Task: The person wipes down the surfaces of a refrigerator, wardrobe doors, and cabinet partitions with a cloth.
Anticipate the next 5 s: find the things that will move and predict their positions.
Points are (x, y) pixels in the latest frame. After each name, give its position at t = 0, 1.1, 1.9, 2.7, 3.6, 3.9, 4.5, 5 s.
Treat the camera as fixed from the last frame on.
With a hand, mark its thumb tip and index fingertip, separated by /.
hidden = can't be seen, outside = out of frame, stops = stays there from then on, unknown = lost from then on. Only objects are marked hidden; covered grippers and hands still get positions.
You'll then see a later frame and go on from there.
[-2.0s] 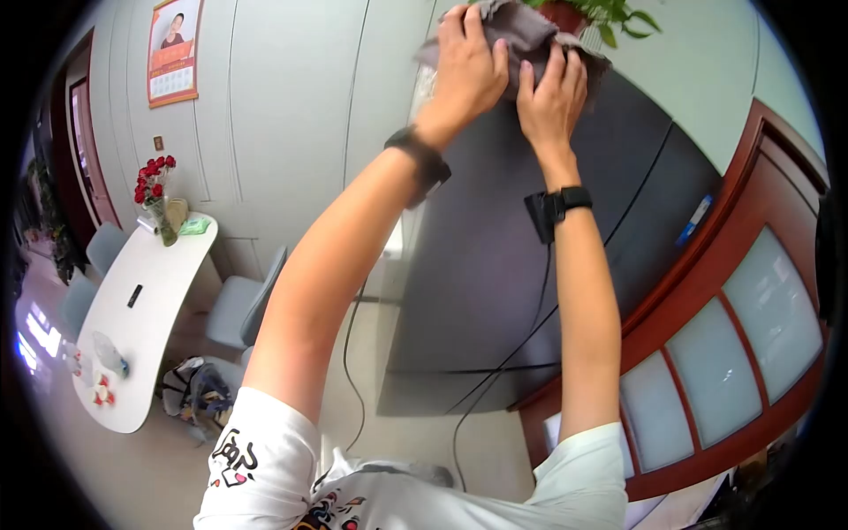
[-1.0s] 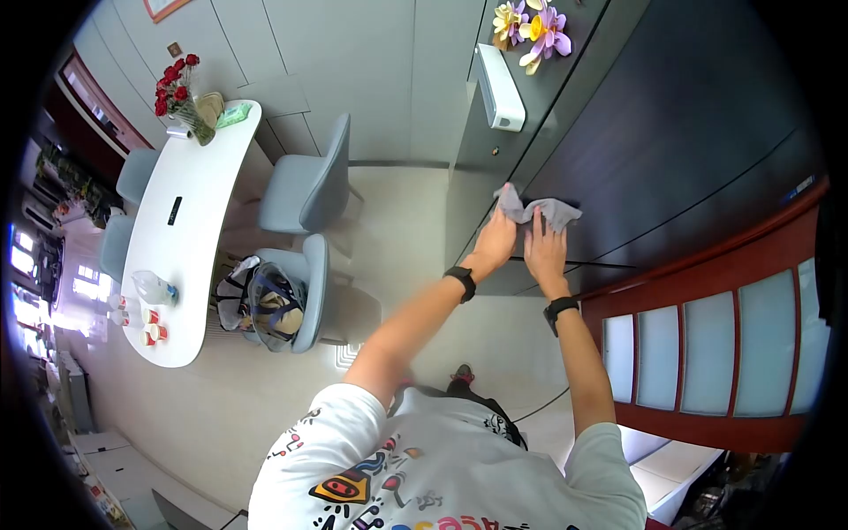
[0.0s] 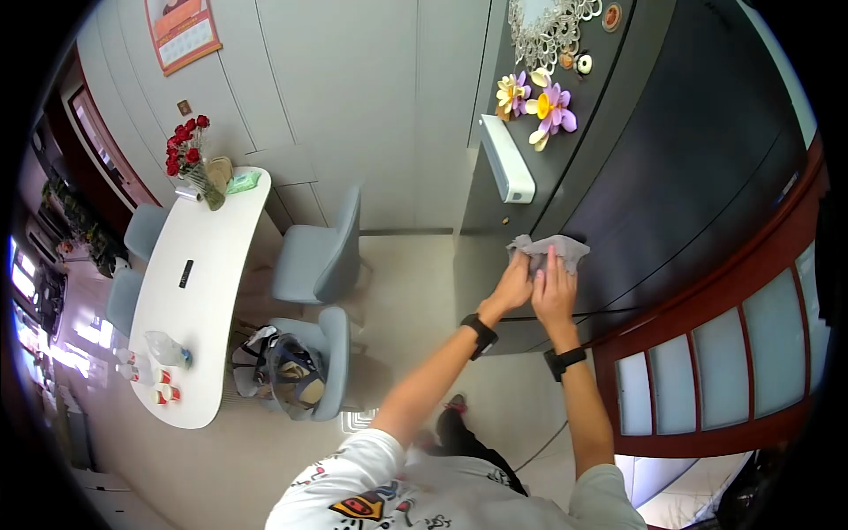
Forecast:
gray-purple cleaning cloth: (547, 250) (506, 227) (491, 208) (480, 149) (467, 128) (469, 138) (469, 144) (479, 161)
left hand: (536, 272)/(534, 244) (496, 244)/(512, 228) (489, 196)/(490, 192) (479, 138)/(485, 137) (456, 122)/(459, 123) (460, 133)/(461, 134) (465, 138)/(472, 137) (468, 161)/(477, 159)
right hand: (542, 272)/(551, 246) (486, 248)/(502, 225) (483, 228)/(495, 218) (478, 168)/(487, 158) (462, 138)/(472, 128) (465, 147)/(478, 140) (472, 150)/(483, 147) (474, 165)/(488, 165)

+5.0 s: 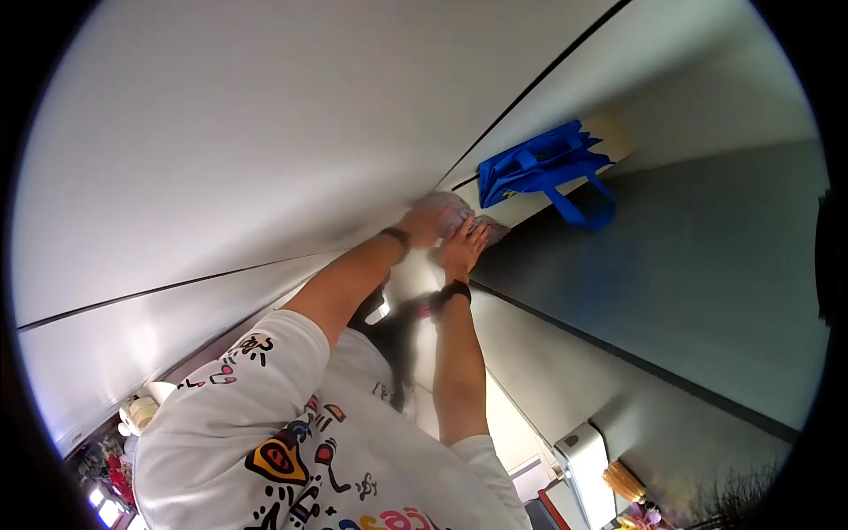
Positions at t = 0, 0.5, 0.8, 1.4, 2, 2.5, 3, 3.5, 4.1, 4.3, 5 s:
gray-purple cleaning cloth: (458, 216) (457, 223) (448, 229) (466, 214) (460, 224) (456, 225) (466, 220) (473, 215) (472, 211) (455, 225) (494, 201)
left hand: (441, 233)/(450, 208) (438, 240)/(452, 220) (428, 251)/(440, 228) (458, 230)/(460, 207) (439, 241)/(448, 218) (442, 249)/(444, 225) (450, 236)/(456, 209) (460, 227)/(467, 202) (462, 225)/(473, 209) (441, 244)/(449, 225) (495, 204)/(496, 192)
right hand: (450, 227)/(475, 214) (443, 239)/(462, 223) (431, 249)/(451, 233) (454, 226)/(475, 213) (446, 248)/(468, 230) (446, 249)/(466, 229) (454, 235)/(473, 222) (453, 222)/(484, 217) (436, 221)/(478, 215) (419, 240)/(457, 231) (467, 206)/(508, 206)

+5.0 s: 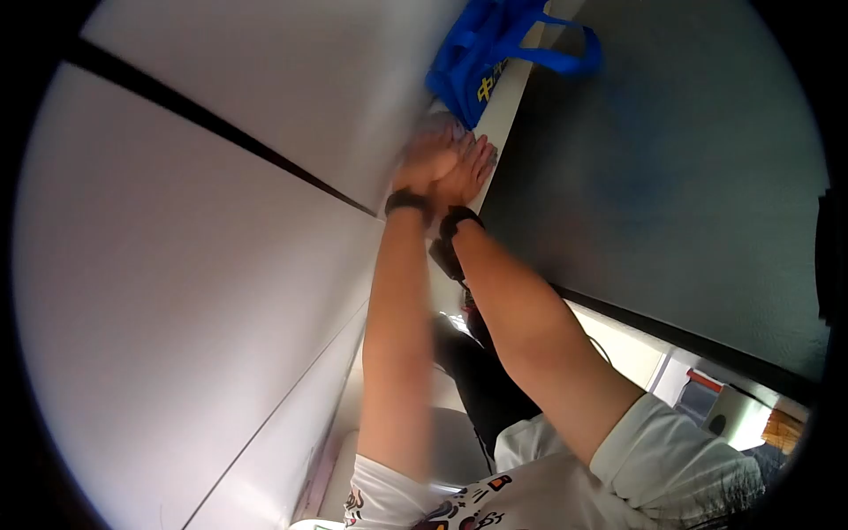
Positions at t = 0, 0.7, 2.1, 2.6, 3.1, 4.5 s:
gray-purple cleaning cloth: (454, 136) (422, 200) (430, 189) (434, 192) (412, 242) hidden
left hand: (457, 139)/(450, 127) (439, 225)/(424, 207) (426, 198)/(411, 190) (436, 201)/(437, 189) (457, 258)/(409, 229) unknown
right hand: (429, 164)/(472, 131) (429, 244)/(430, 215) (436, 218)/(436, 188) (444, 223)/(438, 192) (434, 288)/(440, 242) unknown

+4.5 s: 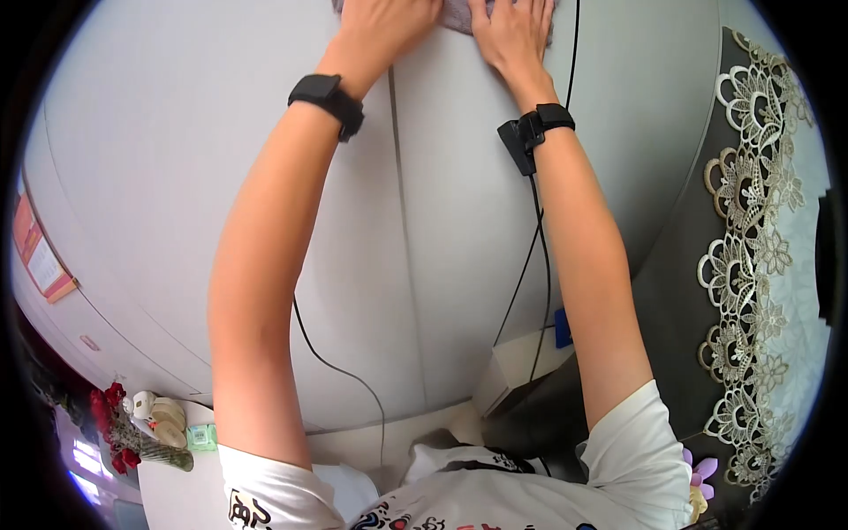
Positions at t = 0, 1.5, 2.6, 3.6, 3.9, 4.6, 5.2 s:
gray-purple cleaning cloth: (453, 12) (392, 26) (371, 253) (270, 148) (282, 228) (205, 145) (382, 114)
left hand: outside (374, 17)/outside (362, 276)/(353, 250) (261, 169)/(224, 129) (278, 252)/(247, 230) (210, 171)/(175, 141) (369, 122)/(380, 70)
right hand: outside (393, 29)/outside (375, 277)/(374, 256) (286, 168)/(278, 131) (302, 247)/(285, 219) (228, 165)/(216, 130) (398, 176)/(420, 141)

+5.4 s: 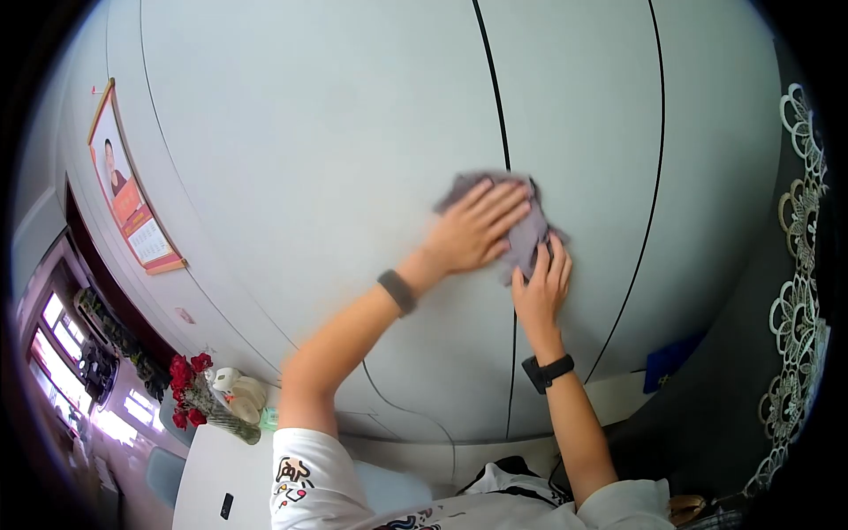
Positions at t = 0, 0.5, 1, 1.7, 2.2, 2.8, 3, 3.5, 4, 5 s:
gray-purple cleaning cloth: (519, 219) (530, 276) (505, 287) (506, 296) (504, 292) (493, 64) (475, 148) (487, 177) (507, 175) (538, 157)
left hand: (506, 244)/(527, 202) (484, 250)/(503, 242) (480, 261)/(472, 264) (460, 251)/(433, 258) (458, 236)/(431, 255) (388, 74)/(394, 66) (393, 169)/(403, 149) (420, 211)/(426, 225) (426, 154)/(425, 138) (528, 218)/(527, 183)
right hand: (521, 265)/(538, 242) (549, 292)/(555, 266) (569, 274)/(583, 285) (566, 283)/(584, 299) (563, 287)/(561, 288) (587, 107)/(592, 99) (521, 172)/(520, 169) (521, 162)/(525, 135) (494, 108)/(520, 102) (543, 114)/(536, 70)

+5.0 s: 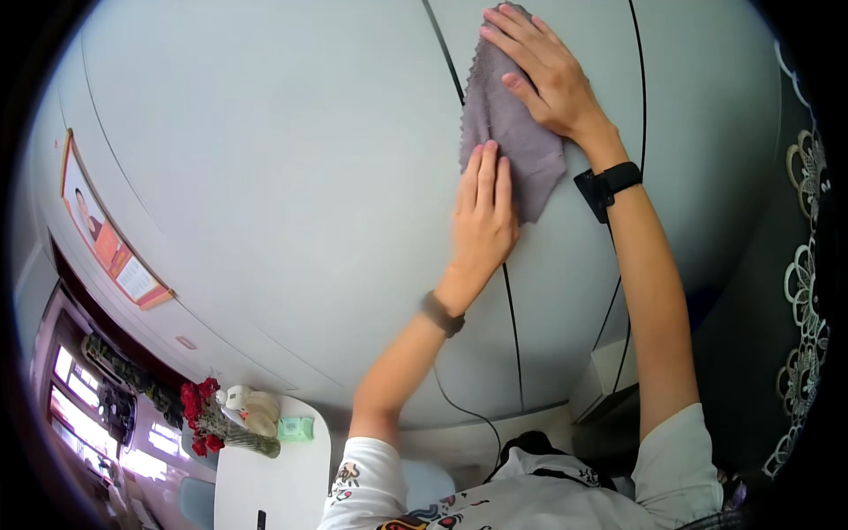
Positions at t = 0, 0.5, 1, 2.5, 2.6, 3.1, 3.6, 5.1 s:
gray-purple cleaning cloth: (507, 126) (514, 94) (570, 155) (567, 271) (554, 260) (369, 210) (232, 244) (262, 230)
left hand: (506, 193)/(499, 156) (516, 116)/(499, 77) (567, 199)/(572, 153) (533, 301)/(549, 281) (524, 283)/(533, 264) (357, 241)/(348, 216) (235, 262)/(211, 252) (277, 235)/(250, 222)
right hand: (506, 77)/(490, 29) (528, 82)/(541, 34) (598, 133)/(620, 102) (568, 267)/(600, 250) (560, 255)/(594, 237) (366, 207)/(381, 163) (225, 254)/(212, 223) (258, 252)/(245, 217)

